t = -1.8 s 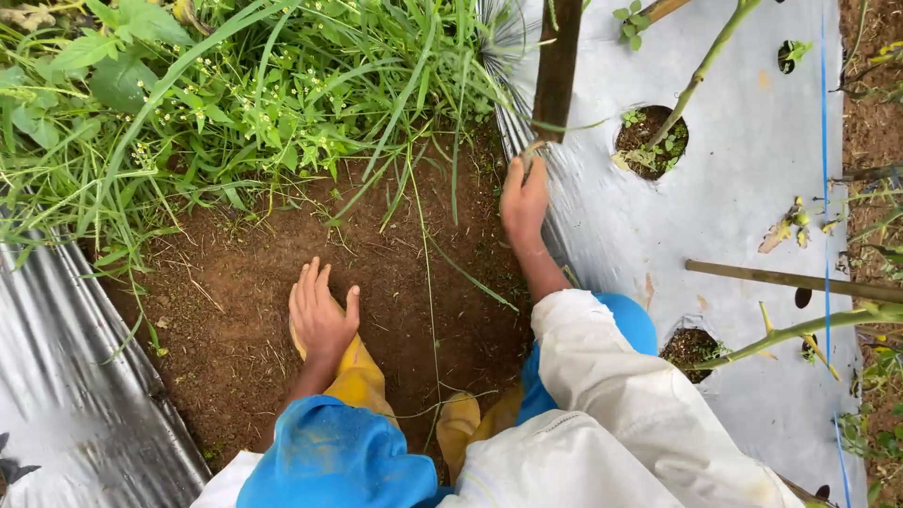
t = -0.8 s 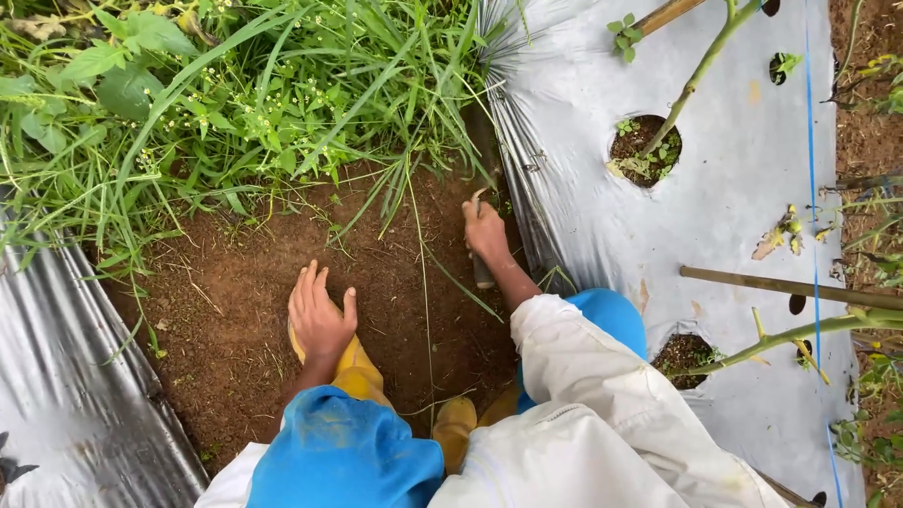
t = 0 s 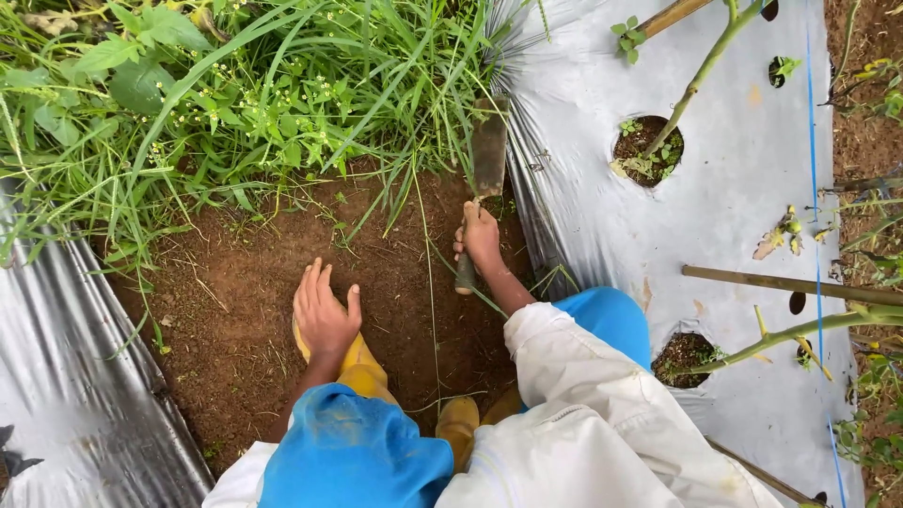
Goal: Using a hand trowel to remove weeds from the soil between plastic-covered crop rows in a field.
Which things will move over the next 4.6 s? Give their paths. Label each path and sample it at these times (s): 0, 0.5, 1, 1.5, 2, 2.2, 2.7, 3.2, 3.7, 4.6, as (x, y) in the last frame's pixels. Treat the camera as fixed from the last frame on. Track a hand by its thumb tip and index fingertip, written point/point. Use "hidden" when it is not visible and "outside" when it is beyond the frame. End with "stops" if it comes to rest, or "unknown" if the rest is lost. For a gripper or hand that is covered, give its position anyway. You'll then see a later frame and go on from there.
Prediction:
metal hand trowel: (485, 181) (485, 174) (474, 173) (453, 187) (442, 196) (441, 206) (484, 132) stops
bunch of long green grass weeds: (399, 119) (399, 119) (399, 119) (399, 119) (399, 119) (399, 119) (365, 73) (352, 94) (358, 103) (369, 102)
left hand: (354, 285)/(329, 268) (355, 287)/(329, 269) (354, 286)/(329, 268) (349, 296)/(322, 268) (429, 205)/(440, 176) (452, 189)/(456, 160) (374, 125)/(357, 82) (355, 123)/(340, 115) (360, 122)/(342, 125) (380, 130)/(354, 133)
right hand: (468, 202)/(458, 222) (473, 198)/(465, 216) (466, 196)/(461, 217) (445, 210)/(441, 229) (435, 222)/(447, 224) (438, 209)/(437, 221) (468, 174)/(471, 177) (471, 171)/(463, 187) (473, 175)/(484, 177) (472, 170)/(478, 174)

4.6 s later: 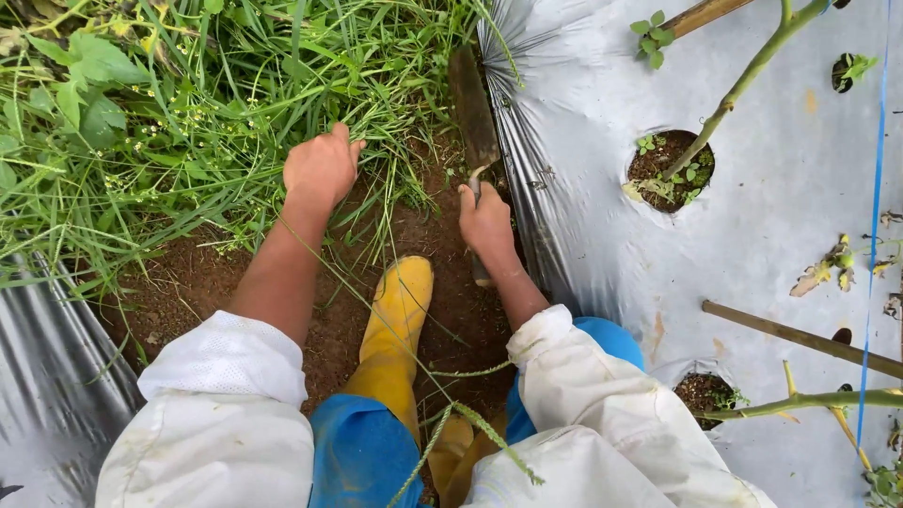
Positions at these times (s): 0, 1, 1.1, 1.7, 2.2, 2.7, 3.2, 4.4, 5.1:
metal hand trowel: (480, 148) (471, 158) (456, 171) (459, 160) (458, 168) (451, 168) (437, 170) (458, 140) (469, 135)
left hand: (364, 149)/(338, 150) (356, 148)/(337, 156) (355, 146)/(337, 156) (351, 146)/(334, 156) (351, 145)/(332, 156) (350, 143)/(333, 157) (354, 143)/(337, 158) (348, 141)/(333, 156) (347, 139)/(336, 154)
right hand: (467, 188)/(475, 189) (452, 193)/(450, 204) (448, 198)/(439, 218) (452, 191)/(442, 210) (447, 196)/(439, 215) (443, 195)/(432, 216) (431, 196)/(426, 215) (455, 170)/(448, 192) (458, 169)/(453, 189)

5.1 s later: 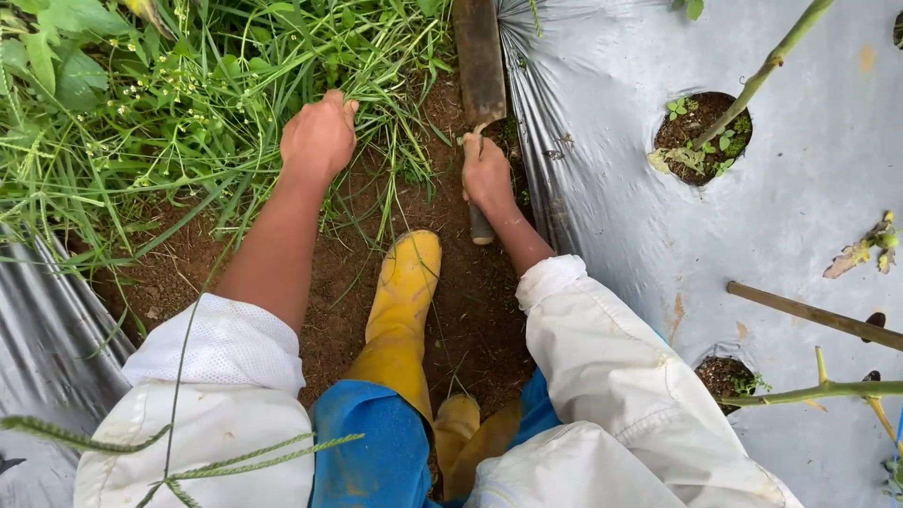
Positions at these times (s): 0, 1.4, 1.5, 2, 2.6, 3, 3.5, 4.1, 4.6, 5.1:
metal hand trowel: (483, 99) (464, 142) (471, 132) (472, 118) (453, 116) (455, 119) (454, 124) (424, 138) (443, 131) (442, 141)
right hand: (469, 136)/(464, 158) (467, 174)/(461, 202) (470, 170)/(463, 193) (468, 153)/(454, 177) (446, 146)/(437, 173) (450, 150)/(438, 171) (451, 155)/(433, 175) (428, 166)/(411, 188) (444, 154)/(431, 183) (437, 173)/(428, 194)

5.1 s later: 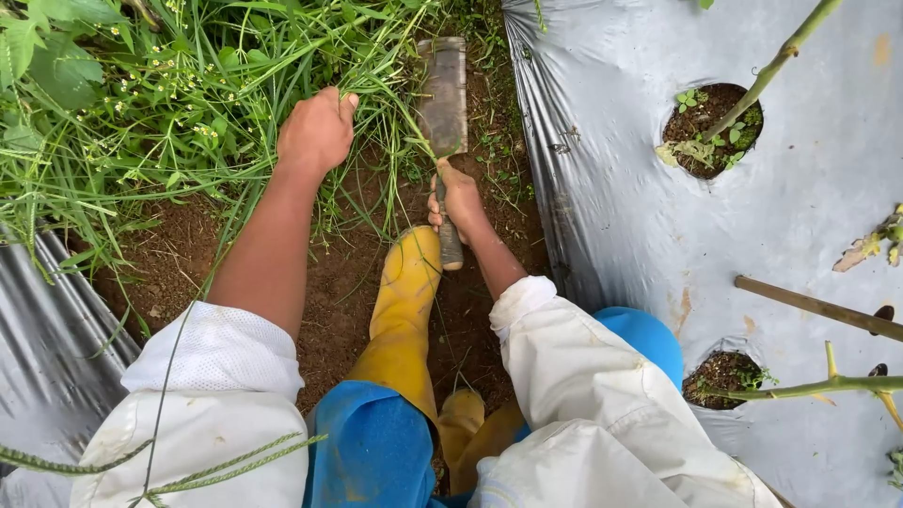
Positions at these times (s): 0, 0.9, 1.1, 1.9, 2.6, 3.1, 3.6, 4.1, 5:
metal hand trowel: (446, 134) (447, 102) (441, 105) (453, 77) (467, 90) (441, 104) (430, 111) (432, 126) (435, 120)
bunch of long green grass weeds: (337, 92) (332, 90) (329, 90) (231, 194) (258, 188) stops
left hand: (353, 96)/(340, 122) (351, 96)/(340, 123) (346, 96)/(337, 124) (242, 208)/(234, 214) (266, 216)/(229, 195) (271, 211)/(224, 183) (275, 209)/(234, 191) (284, 208)/(243, 184) (290, 206)/(240, 178)
right hand: (441, 166)/(432, 188) (443, 131)/(441, 156) (435, 136)/(434, 160) (447, 109)/(435, 133) (460, 126)/(451, 154) (445, 131)/(438, 160) (439, 140)/(435, 169) (438, 153)/(440, 178) (445, 152)/(442, 179)

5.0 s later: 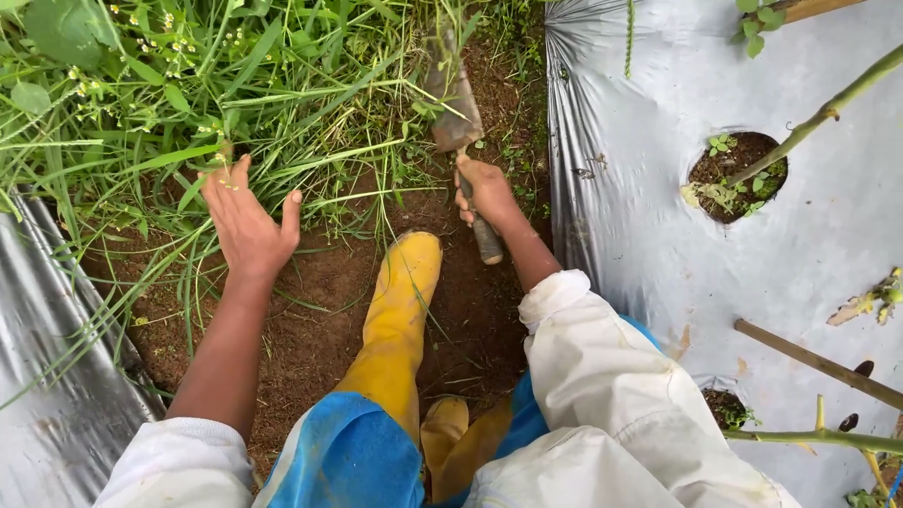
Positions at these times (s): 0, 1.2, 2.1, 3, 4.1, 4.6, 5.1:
metal hand trowel: (456, 124) (553, 110) (549, 100) (500, 90) (592, 76) outside (544, 59)
left hand: (298, 195)/(249, 160) (285, 201)/(241, 178) (277, 208)/(244, 186) (262, 242)/(225, 195) (26, 392)/outside unknown
right hand: (462, 157)/(455, 184) (527, 154)/(518, 159) (517, 143)/(521, 145) (485, 149)/(498, 156) (568, 144)/(584, 152) (722, 72)/(725, 96) (525, 108)/(529, 124)

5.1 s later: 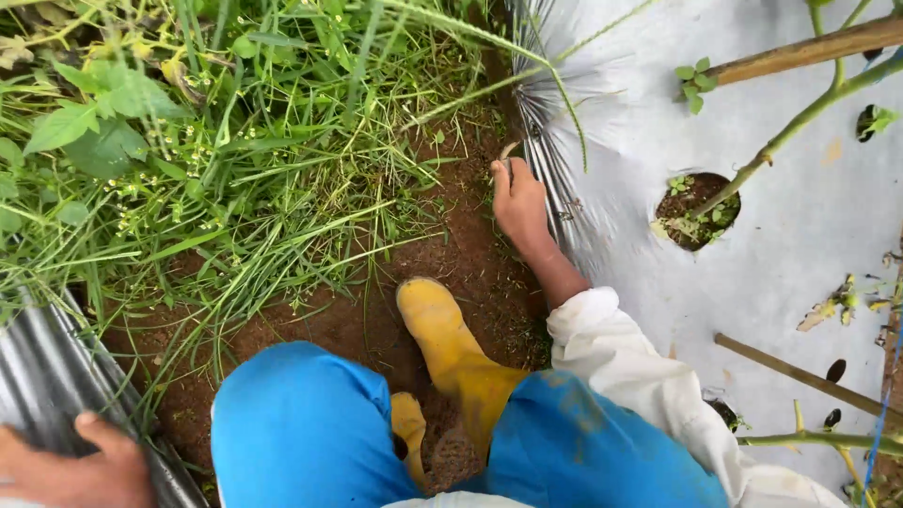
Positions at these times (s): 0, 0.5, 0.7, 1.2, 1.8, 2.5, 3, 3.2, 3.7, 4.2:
metal hand trowel: (509, 124) (511, 130) (502, 137) (482, 145) (447, 181) (497, 150) (489, 161) (481, 152) (466, 153) (484, 152)
left hand: (87, 415)/outside (283, 208)/(272, 167) (359, 194)/(350, 142) (298, 201)/(277, 145) (289, 212)/(267, 168) (283, 230)/(265, 188) (282, 230)/(267, 193) (280, 231)/(266, 194) stops
right hand: (498, 167)/(502, 179) (489, 169)/(484, 176) (494, 175)/(487, 192) (476, 181)/(467, 205) (459, 208)/(458, 233) (489, 185)/(478, 205) (484, 189)/(470, 213) (478, 178)/(463, 202) (471, 173)/(463, 206) (482, 175)/(466, 201)

